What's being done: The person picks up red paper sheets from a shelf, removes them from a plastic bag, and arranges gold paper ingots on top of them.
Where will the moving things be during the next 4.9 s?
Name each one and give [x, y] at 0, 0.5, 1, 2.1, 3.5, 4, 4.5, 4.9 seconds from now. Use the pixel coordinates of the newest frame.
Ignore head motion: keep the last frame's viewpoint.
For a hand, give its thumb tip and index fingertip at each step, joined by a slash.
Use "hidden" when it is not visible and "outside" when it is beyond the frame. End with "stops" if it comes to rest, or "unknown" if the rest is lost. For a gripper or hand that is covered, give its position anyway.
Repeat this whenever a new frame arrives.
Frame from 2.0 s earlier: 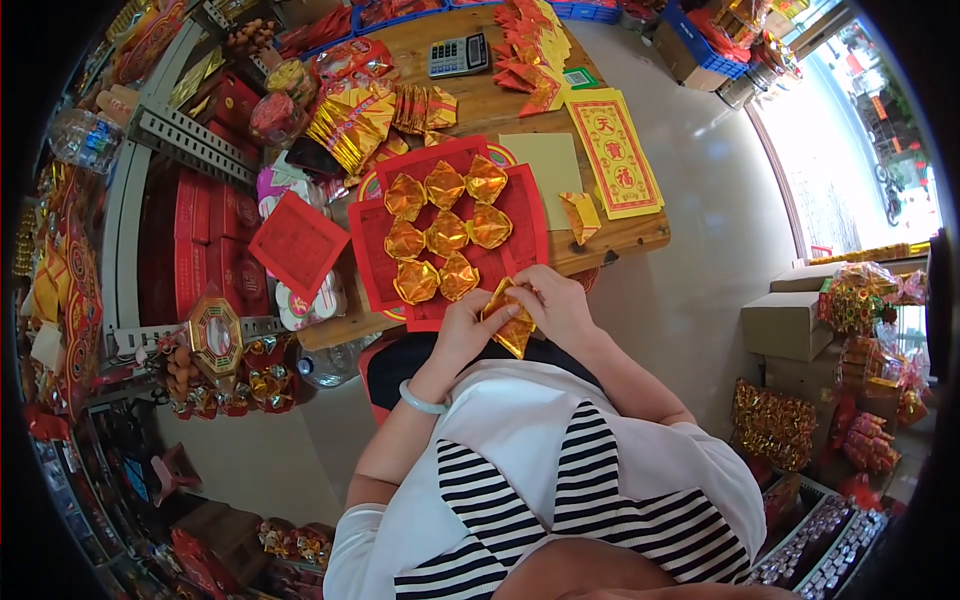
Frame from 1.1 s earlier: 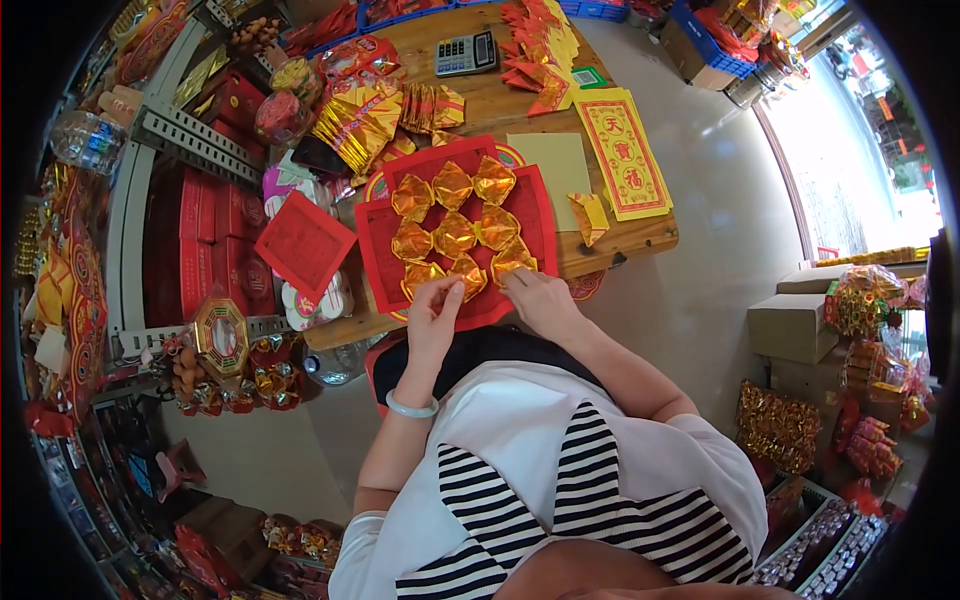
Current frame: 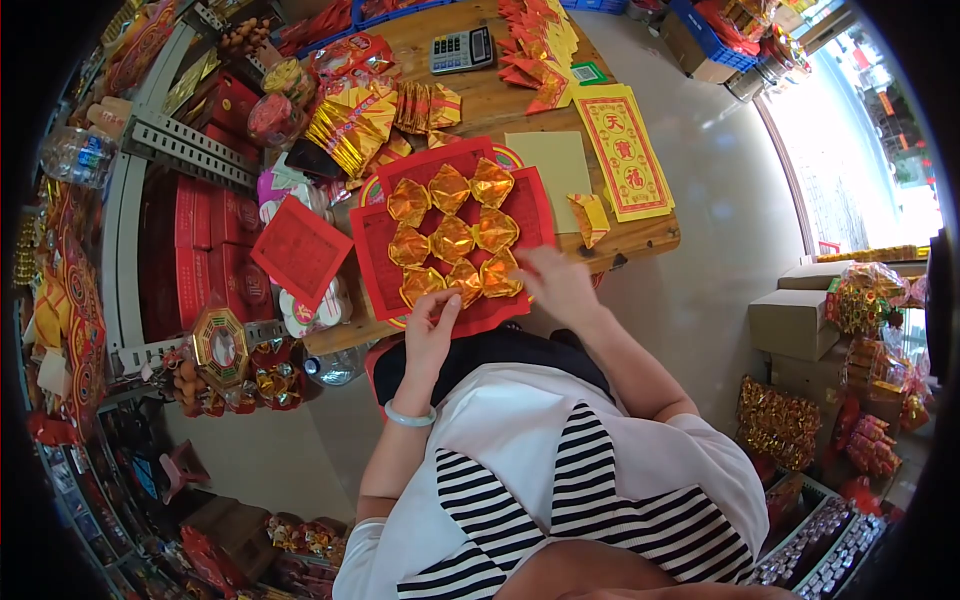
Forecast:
small gold paper ingot: [590, 217] [589, 217] [573, 231] [498, 307] [498, 321] [532, 215] [525, 200] [520, 193]
left hand: [456, 300]/[458, 291] [464, 308]/[467, 297] [500, 300]/[505, 292] [496, 307]/[498, 316] [491, 307]/[493, 312] [452, 230]/[451, 226] [481, 163]/[471, 152] [476, 162]/[472, 155]
right hand: [519, 273]/[525, 254] [602, 221]/[613, 214] [587, 242]/[596, 233] [518, 305]/[522, 303] [515, 341]/[511, 321] [533, 251]/[532, 236] [523, 229]/[523, 215] [519, 221]/[518, 208]

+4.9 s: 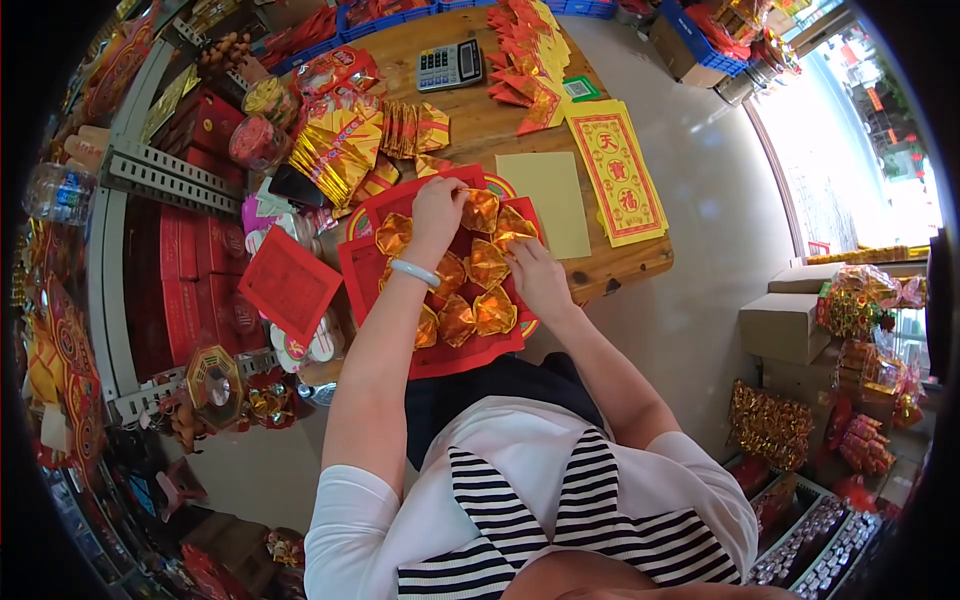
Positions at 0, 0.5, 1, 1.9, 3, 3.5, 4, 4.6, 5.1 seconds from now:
stack of folded gold paper ingots: [345, 142] [345, 142] [345, 142] [349, 137] [366, 357] [486, 353] [512, 358] [480, 332] [466, 354]
pink paper band: hidden hidden hidden [347, 135] [384, 364] hidden hidden [549, 369] [567, 314]
left hand: [467, 196]/[463, 187] [452, 192]/[443, 182] [348, 342]/[343, 335] [411, 485]/[416, 487] [344, 365]/[361, 322] [476, 339]/[519, 338] [504, 333]/[528, 337] [454, 329]/[478, 305] [435, 350]/[455, 325]
right hand: [512, 259]/[511, 245] [508, 264]/[507, 239] [560, 273]/[565, 248] [362, 164]/[370, 154] [400, 415]/[386, 393] [508, 383]/[508, 364] [529, 387]/[532, 375] [573, 348]/[572, 351] [573, 306]/[577, 304]

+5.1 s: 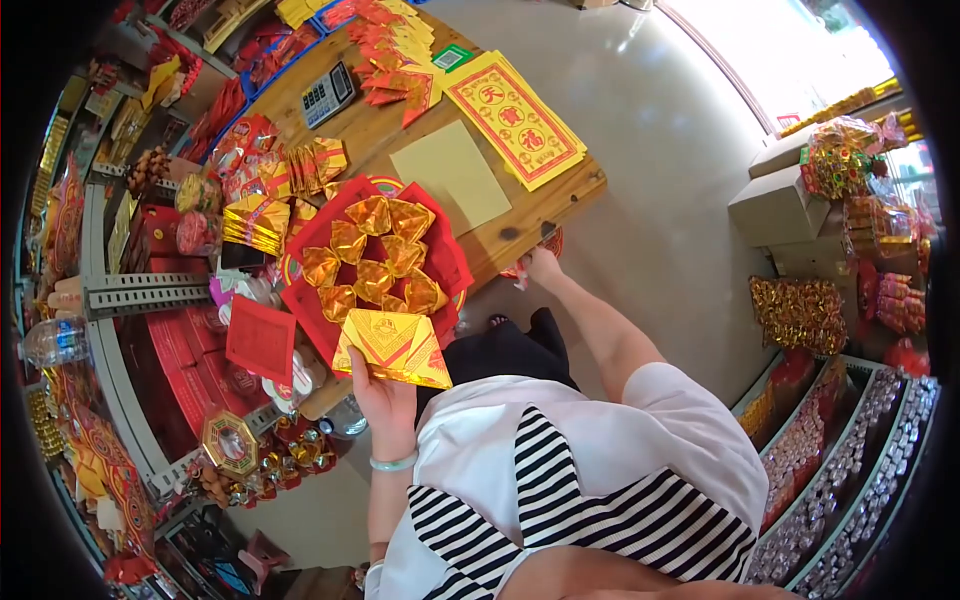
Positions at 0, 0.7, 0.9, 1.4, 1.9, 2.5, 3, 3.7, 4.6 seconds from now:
stack of folded gold paper ingots: [391, 346] [431, 335] [454, 271] [502, 206] stops
large gold paper ingot: hidden hidden hidden hidden [478, 240] [412, 325] [420, 334] [441, 331] [414, 336]
left hand: [352, 353]/[365, 325] [403, 333]/[412, 316] [402, 333]/[413, 308] [392, 348]/[403, 324] [418, 320]/[430, 305] [414, 328]/[416, 316] [390, 332]/[414, 311] [410, 350]/[404, 310] [412, 327]/[416, 330]
right hand: [522, 262]/[527, 259] [468, 340]/[458, 321] [483, 275]/[478, 244] [523, 204]/[531, 184] [505, 242]/[511, 226] [445, 319]/[447, 300] [446, 307]/[424, 304] [447, 289]/[430, 296] [432, 353]/[410, 327]

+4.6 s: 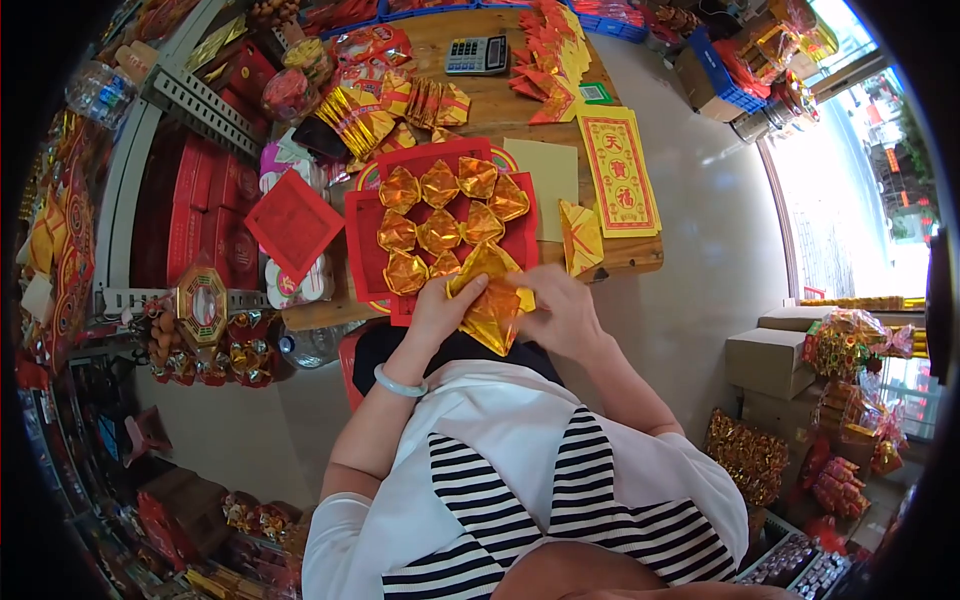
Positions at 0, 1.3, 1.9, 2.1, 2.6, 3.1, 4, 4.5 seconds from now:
large gold paper ingot: [490, 295] [408, 178] [408, 183] [410, 186] [406, 180] [399, 189] [414, 216] [414, 216]
left hand: [484, 288]/[480, 293] [342, 277]/[374, 272] [370, 273]/[400, 273] [369, 276]/[398, 274] [366, 279]/[395, 277] [369, 279]/[396, 277] [411, 276]/[434, 278] [509, 267]/[512, 258]
right hand: [511, 317]/[511, 283] [413, 219]/[406, 199] [420, 224]/[412, 206] [421, 228]/[413, 209] [419, 219]/[412, 203] [424, 218]/[415, 206] [591, 244]/[605, 240] [588, 257]/[598, 252]

